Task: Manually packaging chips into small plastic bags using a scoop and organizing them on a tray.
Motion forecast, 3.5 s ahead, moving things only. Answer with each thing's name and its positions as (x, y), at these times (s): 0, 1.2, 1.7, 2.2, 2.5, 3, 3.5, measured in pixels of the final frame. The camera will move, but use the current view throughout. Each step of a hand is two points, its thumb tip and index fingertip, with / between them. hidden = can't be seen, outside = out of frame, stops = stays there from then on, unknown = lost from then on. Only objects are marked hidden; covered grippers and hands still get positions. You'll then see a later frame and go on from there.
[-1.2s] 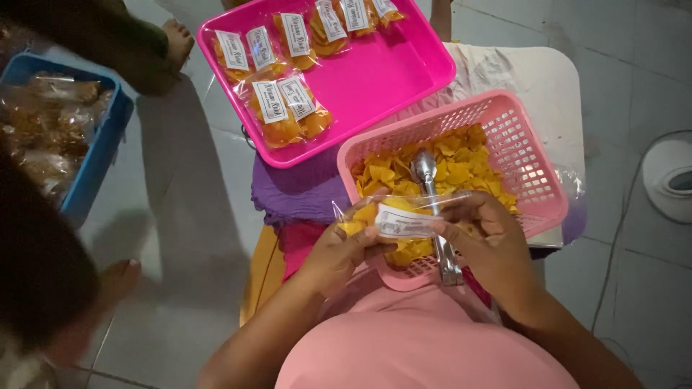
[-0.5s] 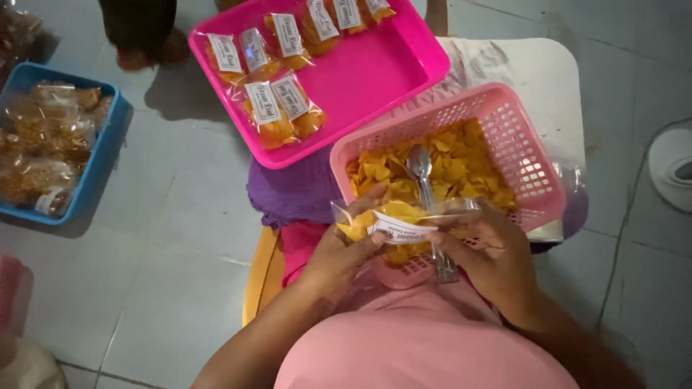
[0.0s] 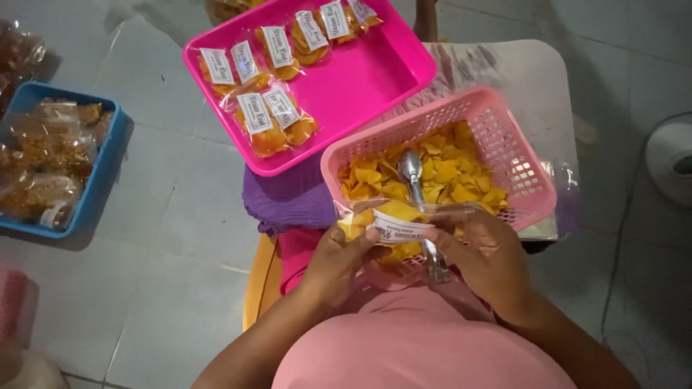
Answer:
clear plastic bag of chips with white label: (394, 225) (406, 236) (410, 233) (409, 230) (436, 244) (440, 247) (433, 249)
left hand: (372, 237)/(367, 210) (381, 235)/(385, 216) (385, 239)/(392, 208) (380, 241)/(385, 207) (391, 261)/(361, 192) (410, 275)/(430, 233) (409, 280)/(423, 239)
right hand: (423, 234)/(429, 218) (432, 246)/(433, 241) (433, 238)/(436, 227) (446, 254)/(468, 242) (479, 263)/(490, 254) (451, 287)/(465, 246) (463, 265)/(478, 238)

